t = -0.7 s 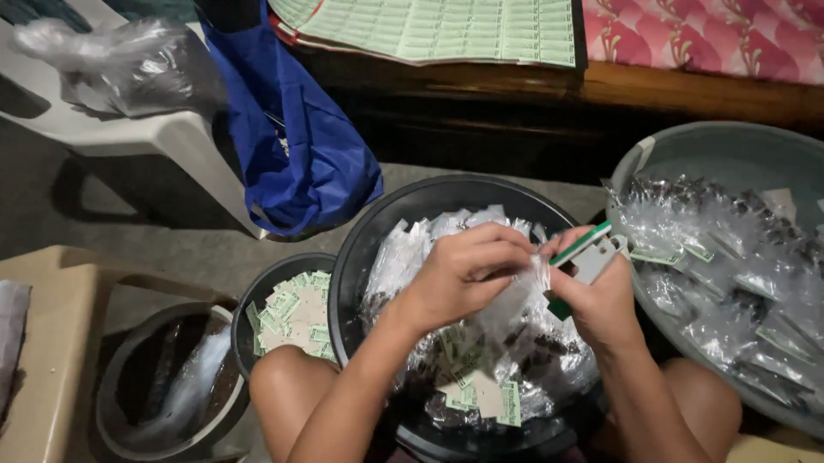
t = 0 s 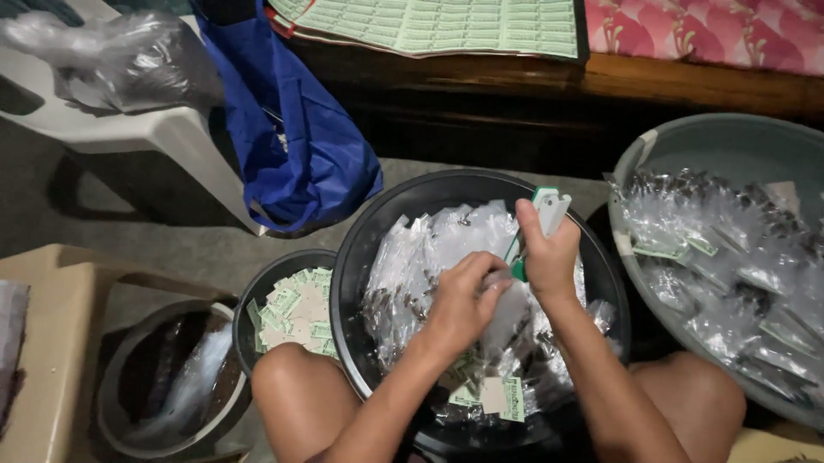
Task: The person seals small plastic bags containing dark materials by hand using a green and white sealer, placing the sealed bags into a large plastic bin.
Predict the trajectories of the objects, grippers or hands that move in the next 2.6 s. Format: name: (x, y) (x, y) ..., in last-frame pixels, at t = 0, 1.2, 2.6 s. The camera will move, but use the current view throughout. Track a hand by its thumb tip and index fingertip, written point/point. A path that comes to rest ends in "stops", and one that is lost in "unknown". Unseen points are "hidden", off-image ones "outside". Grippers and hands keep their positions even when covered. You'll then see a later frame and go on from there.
green and white stapler-style sealer: (539, 228) (548, 247) (562, 283)
left hand: (512, 285)/(510, 273) (495, 291)/(490, 283) (500, 303)/(466, 262)
right hand: (522, 207)/(528, 230) (544, 222)/(537, 235) (523, 287)/(540, 282)

